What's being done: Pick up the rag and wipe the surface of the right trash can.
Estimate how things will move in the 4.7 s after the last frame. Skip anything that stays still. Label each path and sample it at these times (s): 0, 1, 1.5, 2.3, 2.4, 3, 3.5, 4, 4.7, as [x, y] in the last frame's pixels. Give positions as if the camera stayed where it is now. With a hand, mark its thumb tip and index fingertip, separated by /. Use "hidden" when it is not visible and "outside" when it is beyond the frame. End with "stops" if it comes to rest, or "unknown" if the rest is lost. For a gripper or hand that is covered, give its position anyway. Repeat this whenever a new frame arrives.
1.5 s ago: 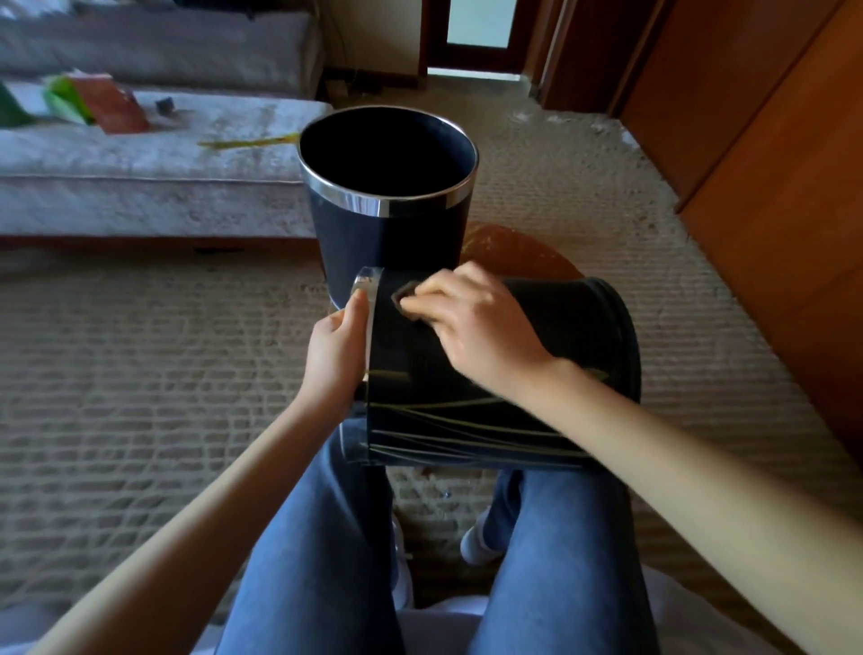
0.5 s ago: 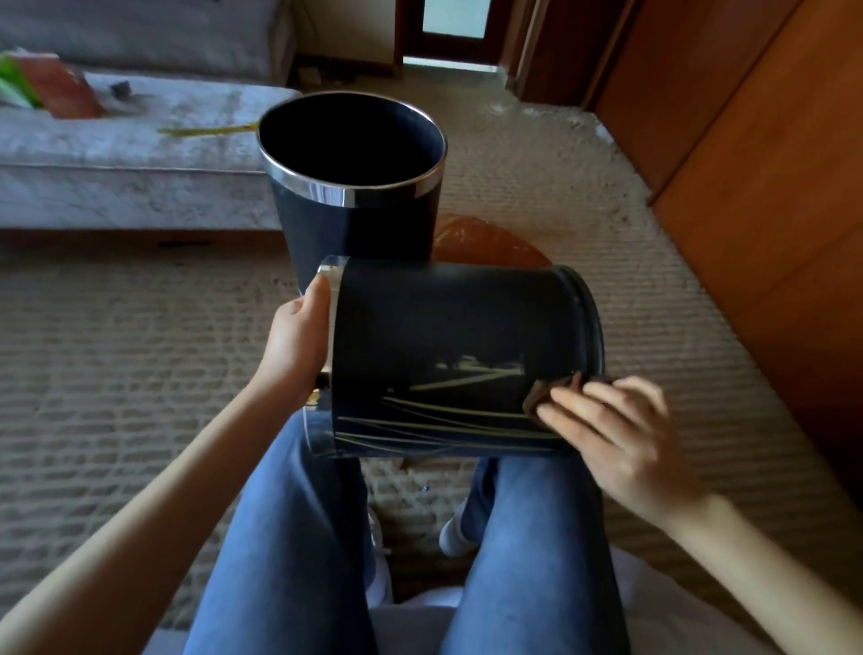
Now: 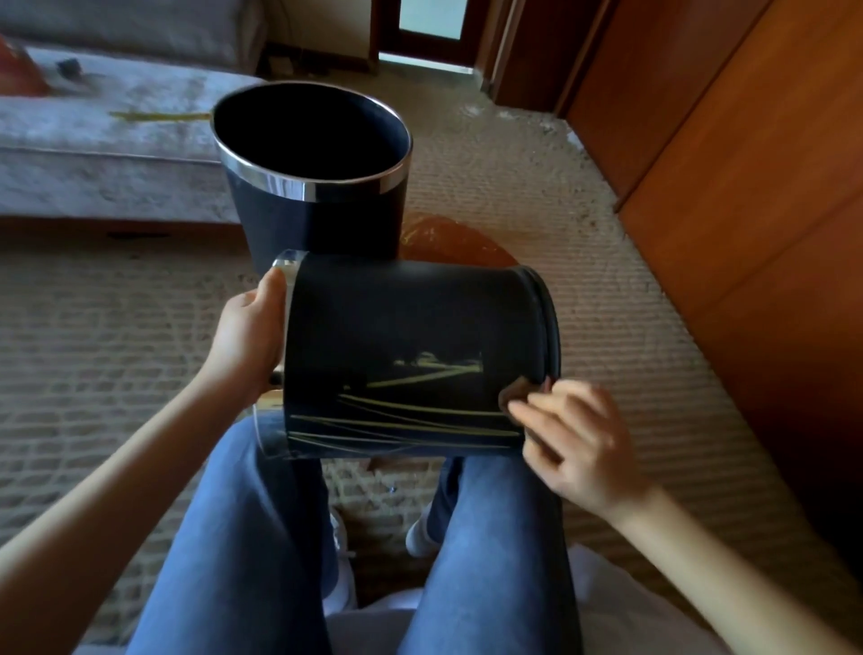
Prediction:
black trash can with silver rim: [411, 355] [413, 358] [415, 356] [413, 359] [411, 357] [410, 362] [420, 374] [418, 363] [415, 357]
brown rag: [523, 397] [474, 268] [419, 292] [471, 299] [530, 328] [562, 360] [570, 328] [582, 307] [526, 353]
left hand: [276, 269]/[295, 311] [275, 267]/[299, 312] [278, 264]/[297, 315] [274, 261]/[305, 300] [272, 258]/[300, 308] [274, 380]/[298, 383] [279, 318]/[305, 347] [280, 295]/[307, 322] [284, 266]/[314, 304]
right hand: [533, 406]/[518, 387] [487, 266]/[466, 261] [445, 295]/[423, 291] [485, 293]/[474, 280] [548, 324]/[539, 308] [573, 346]/[564, 340] [569, 309]/[560, 296] [578, 283]/[602, 290] [525, 376]/[512, 345]

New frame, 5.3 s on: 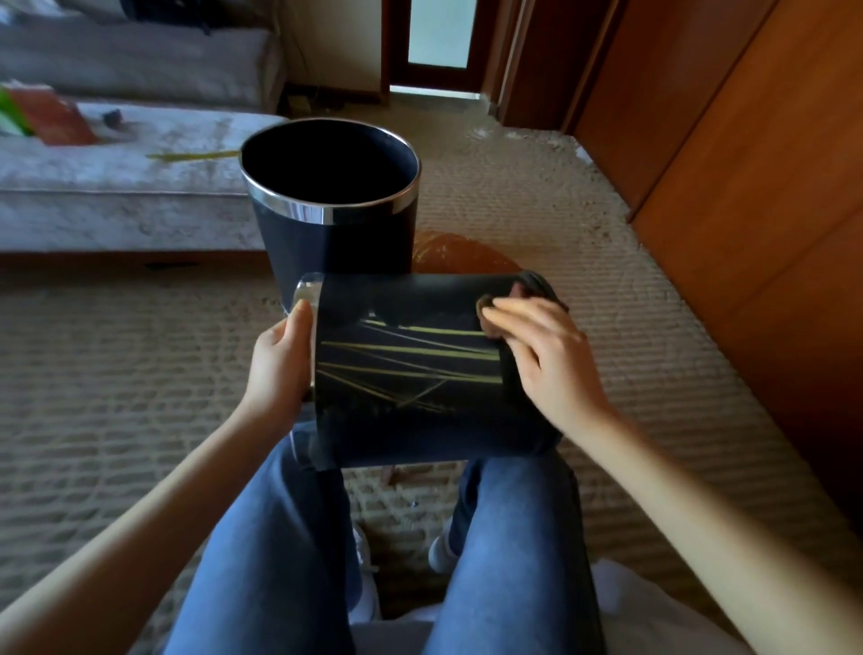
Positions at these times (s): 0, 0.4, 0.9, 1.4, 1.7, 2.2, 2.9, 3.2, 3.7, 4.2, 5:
brown rag: [496, 311] [476, 337] [486, 424] [483, 334] [398, 442] [348, 464] [339, 407] [416, 293] [349, 346] [333, 406] [535, 342]
left hand: [304, 299]/[333, 326] [306, 305]/[336, 324] [303, 303]/[331, 329] [300, 311]/[333, 333] [300, 312]/[330, 337] [301, 316]/[333, 340] [300, 319]/[335, 344] [294, 332]/[305, 383] [285, 332]/[309, 378] [286, 331]/[331, 342] [298, 407]/[328, 413]
right hand: [514, 329]/[492, 307] [502, 351]/[473, 338] [476, 445]/[452, 440] [497, 355]/[475, 331] [400, 458]/[380, 449] [352, 470]/[341, 459] [355, 425]/[332, 420] [435, 282]/[405, 274] [363, 343]/[331, 332] [337, 437]/[311, 427] [536, 345]/[534, 312]

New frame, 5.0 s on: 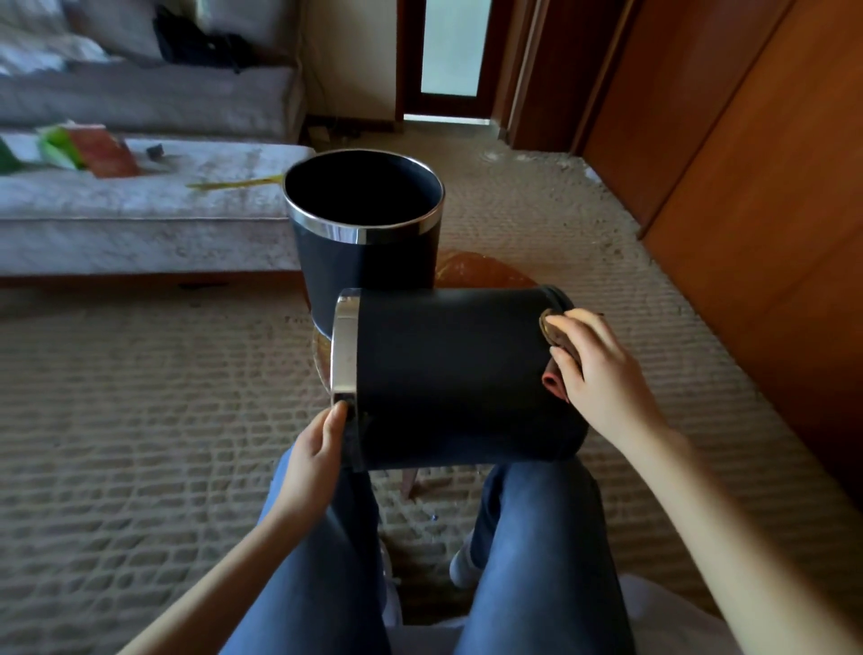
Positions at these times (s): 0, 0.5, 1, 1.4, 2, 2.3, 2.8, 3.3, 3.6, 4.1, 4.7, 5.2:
brown rag: [556, 348] [513, 286] [473, 337] [408, 337] [580, 347] [546, 311] [381, 315] [364, 320] [494, 287] [397, 360] [392, 383] [562, 336]
left hand: [337, 409]/[364, 415] [334, 337]/[351, 377] [330, 326]/[358, 357] [328, 320]/[359, 346] [351, 408]/[361, 429] [355, 364]/[385, 377] [345, 382]/[381, 391] [334, 378]/[366, 414] [331, 369]/[370, 400] [334, 365]/[382, 375] [327, 338]/[373, 350] [373, 421]/[379, 448]
right hand: [556, 352]/[554, 321] [491, 321]/[500, 302] [482, 368]/[465, 328] [420, 370]/[406, 338] [581, 352]/[589, 320] [553, 317]/[541, 288] [382, 345]/[363, 326] [375, 351]/[354, 331] [493, 302]/[483, 290] [405, 411]/[382, 368] [401, 430]/[374, 397] [572, 350]/[573, 320]

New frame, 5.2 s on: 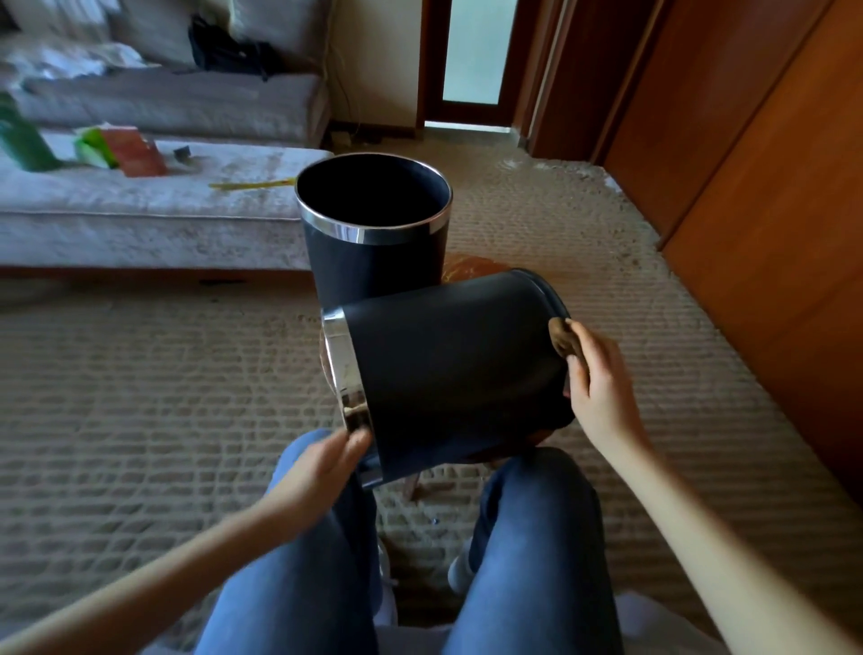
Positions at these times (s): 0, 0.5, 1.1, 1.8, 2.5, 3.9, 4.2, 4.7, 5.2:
black trash can with silver rim: [449, 373] [468, 394] [474, 382] [469, 371] [460, 372] [538, 356] [541, 339] [544, 321] [541, 312]
brown rag: [564, 342] [543, 307] [454, 319] [478, 343] [571, 356] [652, 257] [658, 222] [512, 314] [527, 415]
left hand: [369, 418]/[374, 445] [336, 330]/[366, 370] [334, 311]/[358, 322] [340, 286]/[344, 307] [353, 327]/[368, 360] [558, 225]/[500, 249] [558, 202]/[505, 223] [570, 182]/[526, 212] [560, 173]/[516, 200]
right hand: [573, 356]/[576, 326] [555, 319]/[548, 302] [463, 349]/[450, 315] [493, 381]/[465, 344] [579, 382]/[556, 343] [657, 269]/[664, 242] [612, 228]/[634, 198] [538, 343]/[502, 323] [536, 427]/[504, 410]

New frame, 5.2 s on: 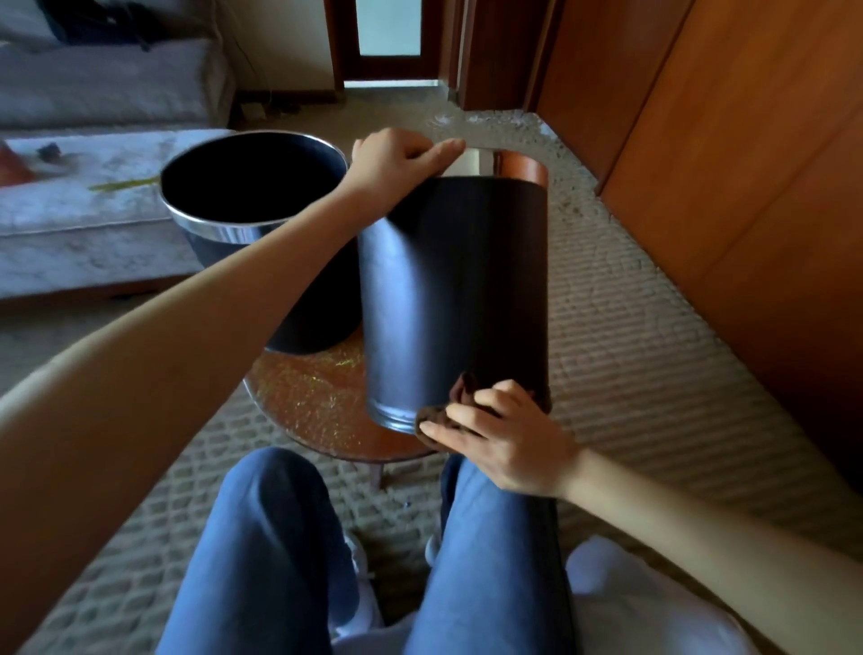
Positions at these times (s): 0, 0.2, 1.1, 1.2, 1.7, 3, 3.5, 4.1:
black trash can with silver rim: [456, 297] [456, 297] [459, 304] [459, 303] [478, 326] [492, 326] [495, 321] [512, 315]
brown rag: [452, 412] [452, 412] [502, 248] [505, 204] [528, 228] [576, 212] [580, 197] [490, 289]
left hand: [453, 140]/[408, 177] [460, 134]/[413, 178] [460, 130]/[422, 185] [457, 129]/[417, 184] [409, 150]/[392, 208] [500, 151]/[472, 199] [480, 182]/[427, 209] [547, 156]/[488, 183]
right hand: [463, 424]/[428, 411] [477, 421]/[433, 414] [507, 257]/[477, 234] [509, 218]/[491, 185] [533, 246]/[516, 208] [580, 217]/[585, 177] [584, 195]/[593, 156] [515, 309]/[476, 278]

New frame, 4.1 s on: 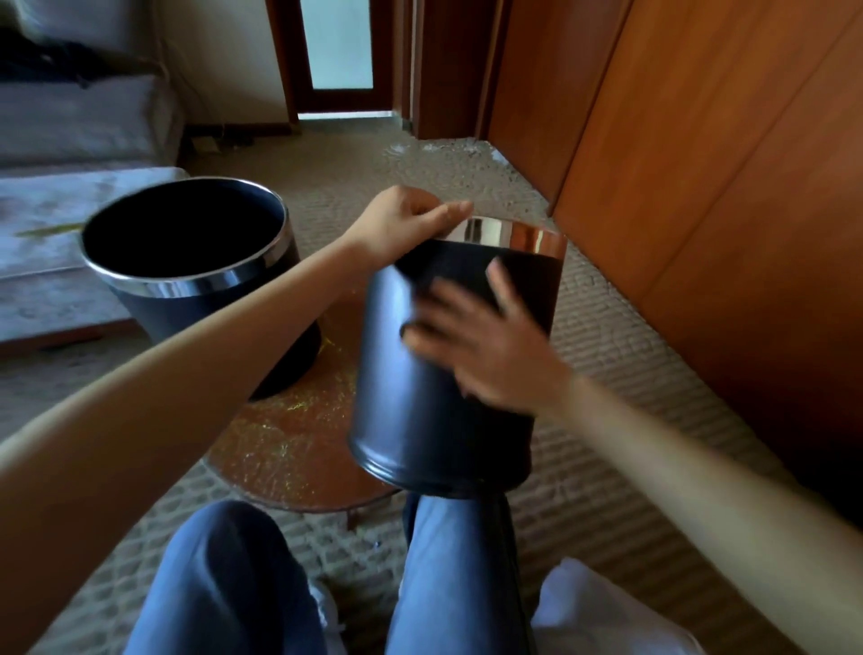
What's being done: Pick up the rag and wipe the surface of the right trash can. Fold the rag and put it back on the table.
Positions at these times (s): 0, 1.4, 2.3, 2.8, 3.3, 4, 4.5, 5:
black trash can with silver rim: [452, 357] [427, 359] [439, 340] [437, 337] [414, 216] [378, 230] [372, 244] [368, 263]
brown rag: [429, 331] [541, 243] [417, 254] [457, 429] [425, 327] [393, 336] [417, 334] [363, 386]
left hand: [471, 203]/[418, 230] [454, 218]/[401, 244] [458, 153]/[450, 225] [458, 223]/[429, 232] [446, 188]/[418, 195] [403, 229]/[387, 238] [362, 226]/[366, 225] [348, 371]/[366, 382]
right hand: [454, 349]/[414, 321] [540, 247]/[540, 226] [437, 294]/[400, 271] [434, 422]/[465, 418] [414, 311]/[430, 320] [384, 325]/[390, 330] [403, 307]/[414, 324] [355, 353]/[370, 332]

